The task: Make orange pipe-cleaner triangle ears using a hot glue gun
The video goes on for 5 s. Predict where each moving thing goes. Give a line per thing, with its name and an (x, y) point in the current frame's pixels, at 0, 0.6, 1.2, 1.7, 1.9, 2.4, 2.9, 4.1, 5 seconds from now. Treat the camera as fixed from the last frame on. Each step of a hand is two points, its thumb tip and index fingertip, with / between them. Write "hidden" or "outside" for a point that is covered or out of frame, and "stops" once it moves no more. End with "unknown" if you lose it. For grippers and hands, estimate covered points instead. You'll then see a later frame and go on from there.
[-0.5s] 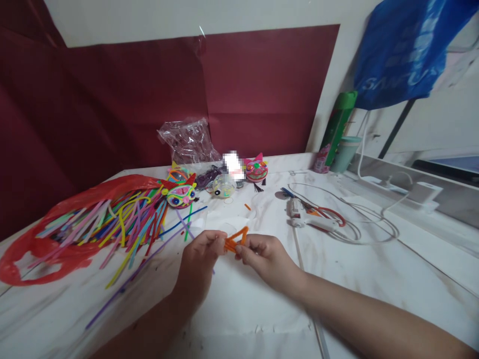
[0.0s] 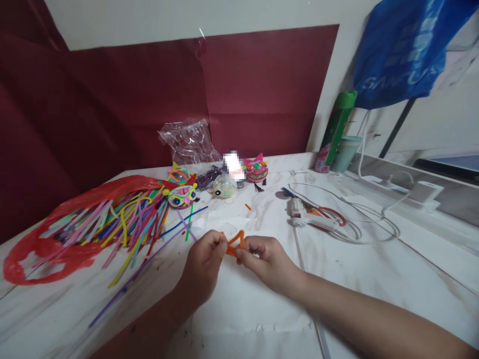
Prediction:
orange pipe-cleaner triangle: (236, 244) (230, 238) (234, 237) (231, 246) (229, 255) (229, 259) (234, 242) stops
left hand: (226, 242)/(228, 249) (224, 240)/(225, 247) (220, 233)/(226, 245) (226, 238)/(227, 246) (225, 237)/(225, 246) (225, 236)/(223, 248) (215, 232)/(216, 234) (225, 236)/(228, 237) (224, 236)/(226, 245)
right hand: (238, 252)/(244, 266) (236, 250)/(234, 252) (244, 248)/(246, 251) (242, 258)/(242, 259) (242, 264)/(243, 265) (244, 267)/(245, 267) (245, 250)/(246, 253) (244, 252)/(244, 253) (244, 255)/(243, 255)

